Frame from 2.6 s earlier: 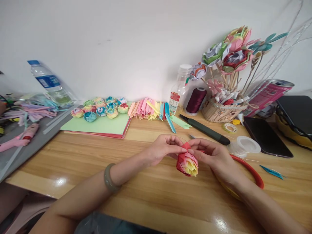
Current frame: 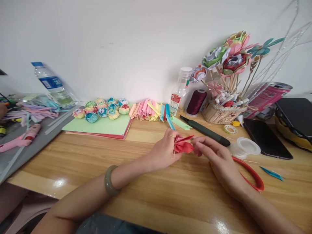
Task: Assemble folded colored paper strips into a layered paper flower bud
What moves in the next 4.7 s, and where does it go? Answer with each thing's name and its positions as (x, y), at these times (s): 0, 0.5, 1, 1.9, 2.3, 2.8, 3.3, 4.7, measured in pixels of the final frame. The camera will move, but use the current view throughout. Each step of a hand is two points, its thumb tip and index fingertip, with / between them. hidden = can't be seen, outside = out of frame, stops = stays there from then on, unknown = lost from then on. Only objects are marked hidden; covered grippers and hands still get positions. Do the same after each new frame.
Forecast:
red, pink and yellow paper flower bud: (182, 146) (183, 148) (182, 145) (185, 161) (186, 165) (186, 166) (183, 164) (182, 146)
left hand: (185, 155)/(182, 139) (191, 160)/(184, 144) (191, 160)/(186, 140) (191, 147)/(192, 151) (190, 153)/(187, 153) (190, 155)/(183, 152) (188, 154)/(182, 150) (192, 157)/(185, 140)
right hand: (194, 145)/(192, 147) (189, 151)/(192, 159) (189, 150)/(193, 159) (192, 147)/(193, 150) (190, 149)/(189, 152) (186, 154)/(187, 153) (185, 154)/(188, 154) (191, 144)/(193, 156)

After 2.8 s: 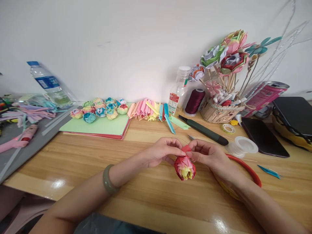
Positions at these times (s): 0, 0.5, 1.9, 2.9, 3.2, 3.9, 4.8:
red, pink and yellow paper flower bud: (185, 166) (182, 164) (180, 145) (180, 144) (189, 141) (180, 143) (188, 153)
left hand: (188, 154)/(182, 151) (186, 153)/(180, 149) (190, 156)/(184, 140) (172, 128)/(192, 143) (174, 129)/(184, 130) (192, 155)/(176, 122) (184, 139)/(196, 142)
right hand: (185, 153)/(185, 152) (183, 154)/(186, 153) (189, 144)/(191, 156) (180, 158)/(183, 129) (186, 150)/(186, 129) (186, 158)/(188, 133) (182, 164)/(186, 139)

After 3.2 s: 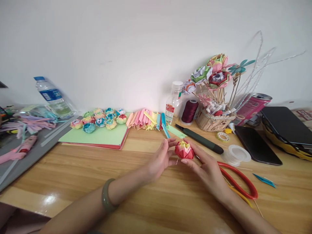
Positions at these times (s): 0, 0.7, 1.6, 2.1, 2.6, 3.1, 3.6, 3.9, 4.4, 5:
red, pink and yellow paper flower bud: (184, 150) (176, 153) (183, 163) (178, 164) (176, 165) (175, 160) (179, 157) (185, 153) (185, 159) (182, 149)
left hand: (169, 139)/(179, 140) (187, 165)/(172, 132) (178, 149)/(191, 152) (170, 142)/(190, 155) unknown
right hand: (181, 159)/(181, 139) (181, 168)/(182, 143) (178, 174)/(181, 149) (174, 179)/(174, 149) (170, 173)/(169, 156) (173, 166)/(169, 150) (177, 159)/(175, 150) (193, 142)/(181, 145) (191, 145)/(178, 152) (192, 142)/(180, 140)

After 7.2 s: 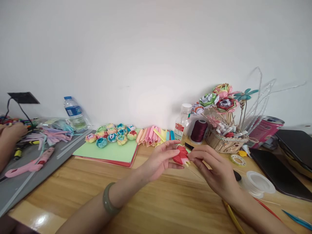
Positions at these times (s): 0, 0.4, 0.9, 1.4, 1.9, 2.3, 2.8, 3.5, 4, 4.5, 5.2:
red, pink and yellow paper flower bud: (181, 156) (180, 152) (180, 153) (178, 151) (179, 148) (178, 149) (180, 151) (180, 150) (184, 154) (184, 157) (183, 158)
left hand: (181, 151)/(181, 143) (181, 154)/(179, 143) (183, 159)/(184, 152) (183, 158)/(182, 141) (182, 156)/(180, 139) (182, 158)/(176, 138) (184, 162)/(178, 142) (182, 158)/(178, 142) (183, 159)/(179, 147) (183, 157)/(180, 151) (184, 160)/(181, 148)
right hand: (194, 158)/(189, 159) (189, 153)/(189, 159) (184, 157)/(188, 162) (183, 155)/(188, 162) (187, 156)/(185, 152) (184, 158)/(185, 158) (189, 162)/(184, 161) (188, 155)/(189, 143) (182, 159)/(182, 147) (180, 163)/(179, 147) (179, 168)/(180, 140)

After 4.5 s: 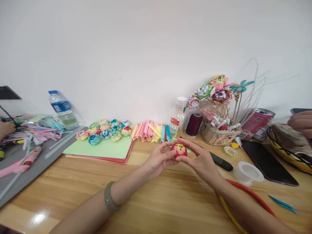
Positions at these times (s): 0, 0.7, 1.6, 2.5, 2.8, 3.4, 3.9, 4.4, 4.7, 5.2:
red, pink and yellow paper flower bud: (179, 151) (178, 152) (179, 149) (177, 149) (177, 148) (170, 152) (169, 150) (170, 149) (171, 152) (172, 151)
left hand: (178, 151)/(175, 145) (179, 154)/(176, 142) (177, 152)/(177, 140) (181, 161)/(180, 139) (181, 159)/(181, 141) (170, 138)/(176, 146) (166, 138)/(175, 145) (172, 149)/(172, 141) (173, 150)/(174, 143) (173, 151)/(173, 143)
right hand: (175, 157)/(174, 141) (174, 162)/(175, 134) (181, 152)/(177, 139) (180, 155)/(175, 141) (180, 156)/(176, 138) (180, 153)/(176, 142) (176, 155)/(174, 156) (174, 157)/(174, 158) (175, 156)/(176, 161) (177, 156)/(175, 160)

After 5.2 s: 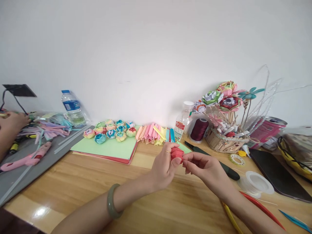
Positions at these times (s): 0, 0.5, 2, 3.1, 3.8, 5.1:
red, pink and yellow paper flower bud: (176, 155) (177, 155) (179, 156) (180, 161) (183, 155) (182, 155)
left hand: (178, 155)/(178, 147) (180, 159)/(176, 147) (189, 171)/(181, 148) (194, 181)/(183, 153) (187, 164)/(186, 141) (187, 161)/(187, 145)
right hand: (182, 160)/(180, 164) (183, 160)/(179, 162) (186, 164)/(189, 168) (185, 173)/(189, 173) (187, 164)/(186, 166) (186, 164)/(187, 166)

